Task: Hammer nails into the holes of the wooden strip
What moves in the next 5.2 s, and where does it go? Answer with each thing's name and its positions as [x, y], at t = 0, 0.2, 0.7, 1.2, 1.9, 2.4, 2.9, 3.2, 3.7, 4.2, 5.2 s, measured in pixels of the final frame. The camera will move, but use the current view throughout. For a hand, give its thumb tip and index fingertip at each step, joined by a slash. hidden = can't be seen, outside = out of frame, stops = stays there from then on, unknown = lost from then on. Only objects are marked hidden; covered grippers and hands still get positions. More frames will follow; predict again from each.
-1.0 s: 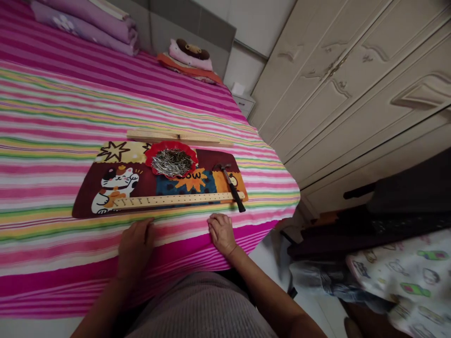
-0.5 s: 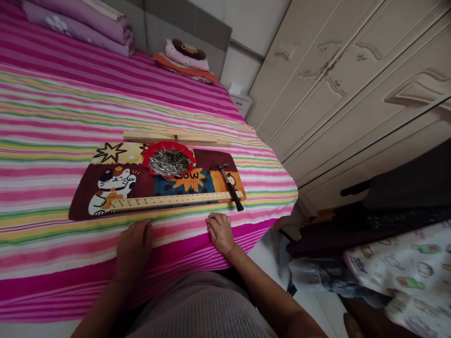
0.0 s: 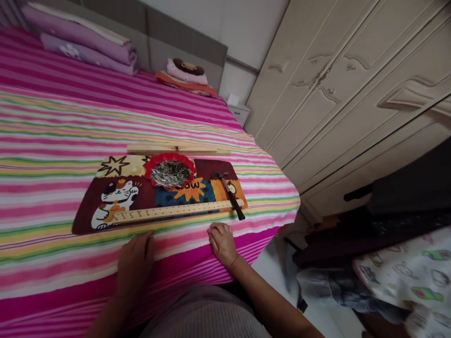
left hand: [152, 239]/[153, 234] [152, 240]/[152, 234] [153, 239]/[154, 234] [152, 240]/[155, 234] [152, 241]/[155, 234] [152, 240]/[156, 234] [156, 240]/[158, 232] [184, 217]/[187, 206] [185, 214]/[186, 206] [185, 214]/[186, 207] [158, 254]/[164, 246]
right hand: [210, 235]/[206, 231] [210, 235]/[205, 232] [210, 213]/[206, 199] [211, 214]/[206, 204] [163, 223]/[163, 207] [163, 221]/[163, 209] [196, 216]/[194, 199] [220, 211]/[217, 202] [220, 211]/[217, 205] [220, 213]/[216, 205] [173, 183]/[173, 184]

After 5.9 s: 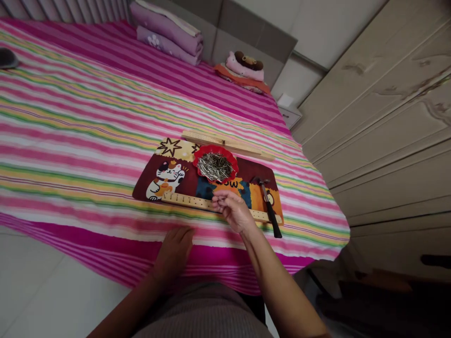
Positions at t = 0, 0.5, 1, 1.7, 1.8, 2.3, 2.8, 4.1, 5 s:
claw hammer with black grip: [268, 205] [268, 205] [268, 205] [268, 205] [268, 205] [268, 205] [268, 205] [223, 219] [267, 191]
small steel nail: [211, 197] [197, 200] stops
left hand: [189, 238]/[196, 232] [189, 238]/[196, 232] [190, 233]/[194, 228] [194, 208]/[194, 203] [194, 207]/[194, 203] [192, 206]/[195, 201] [195, 203]/[195, 201] [195, 204]/[195, 204] [195, 204]/[194, 200]
right hand: [218, 198]/[215, 194] [201, 200]/[199, 200] [198, 201]/[195, 204] [197, 202]/[195, 204] [197, 202]/[194, 204] [196, 204]/[193, 201] [237, 198]/[235, 193] [223, 233]/[217, 215] [267, 198]/[265, 189]

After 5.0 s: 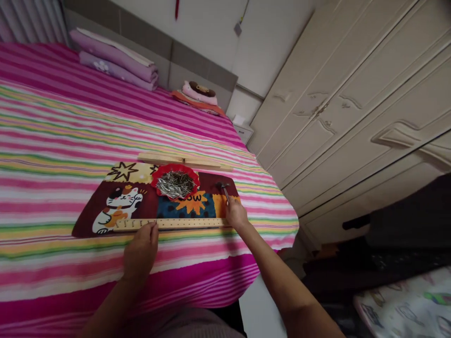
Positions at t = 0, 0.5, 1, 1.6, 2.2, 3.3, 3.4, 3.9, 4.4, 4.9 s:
small steel nail: hidden hidden hidden hidden hidden [184, 194] [183, 194] [185, 197] [179, 214] [170, 239]
left hand: [157, 227]/[156, 224] [155, 258]/[157, 253] [155, 259]/[156, 262] [154, 264]/[157, 268] [155, 261]/[158, 265] [155, 262]/[158, 266] [155, 262]/[158, 266] [155, 262]/[158, 266] [156, 262]/[159, 266] [168, 243]/[170, 241]
right hand: [229, 206]/[227, 198] [208, 252]/[201, 247] [205, 265]/[200, 258] [201, 255]/[193, 256] [185, 195]/[183, 197] [184, 193]/[182, 193] [184, 193]/[182, 194] [188, 193]/[187, 196] [186, 218]/[186, 222] [172, 245]/[175, 246]

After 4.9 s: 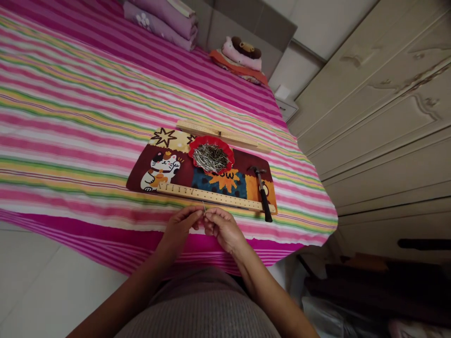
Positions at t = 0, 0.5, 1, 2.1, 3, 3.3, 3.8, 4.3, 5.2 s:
claw hammer with black grip: [263, 192] [263, 192] [263, 192] [263, 192] [256, 198] [223, 214] [225, 209] [244, 204] [260, 190]
small steel nail: [204, 209] [204, 214] [203, 196] [198, 193] [198, 192] [199, 193] [199, 193] [198, 192] hidden
left hand: [202, 212]/[203, 210] [202, 216]/[200, 220] [195, 212]/[195, 212] [197, 196]/[199, 195] [198, 194]/[197, 197] [198, 195]/[197, 196] [198, 195]/[197, 196] [198, 194]/[197, 195] [198, 221]/[199, 221]
right hand: [206, 215]/[208, 216] [204, 214]/[205, 216] [208, 196]/[206, 200] [201, 194]/[198, 194] [249, 202]/[244, 195] [223, 220]/[217, 209] [223, 224]/[218, 208] [245, 211]/[242, 200] [237, 232]/[232, 227]

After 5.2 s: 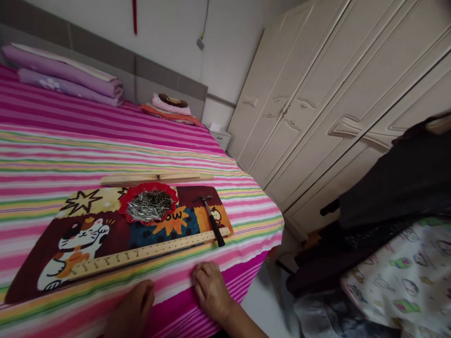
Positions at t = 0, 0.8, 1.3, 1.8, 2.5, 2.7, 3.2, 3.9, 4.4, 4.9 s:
small steel nail: hidden hidden hidden hidden hidden hidden hidden [168, 210] [161, 248] [155, 249]
left hand: [149, 291]/[152, 291] [148, 298]/[151, 303] [146, 303]/[154, 303] [148, 299]/[153, 303] [149, 301]/[153, 303] [151, 298]/[155, 300] [151, 299]/[156, 301] [153, 297]/[158, 299] [152, 296]/[158, 293] [153, 295]/[159, 293]
right hand: [198, 279]/[191, 275] [204, 282]/[195, 276] [203, 281]/[195, 276] [203, 280]/[195, 276] [202, 283]/[193, 280] [191, 287]/[181, 286] [170, 215]/[165, 215] [173, 210]/[169, 213] [169, 247]/[164, 253] [158, 248]/[157, 253]

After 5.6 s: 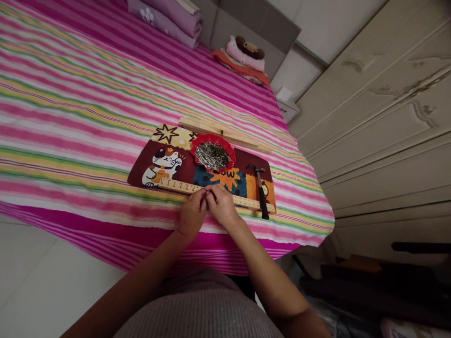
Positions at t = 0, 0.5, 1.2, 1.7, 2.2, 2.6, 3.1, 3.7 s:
claw hammer with black grip: [261, 191] [259, 188] [236, 218] [228, 219] [230, 219] [251, 199] [256, 189] [256, 188]
left hand: [203, 197]/[205, 191] [206, 193]/[207, 193] [205, 193]/[206, 194] [204, 194]/[205, 199] [204, 193]/[205, 195] [205, 194]/[206, 192] [196, 208]/[197, 203] [193, 213]/[196, 211]
right hand: [209, 192]/[202, 192] [255, 193]/[257, 186] [236, 223]/[229, 213] [226, 229]/[220, 218] [229, 228]/[222, 217] [249, 204]/[248, 193] [256, 194]/[256, 186] [220, 163]/[219, 164]

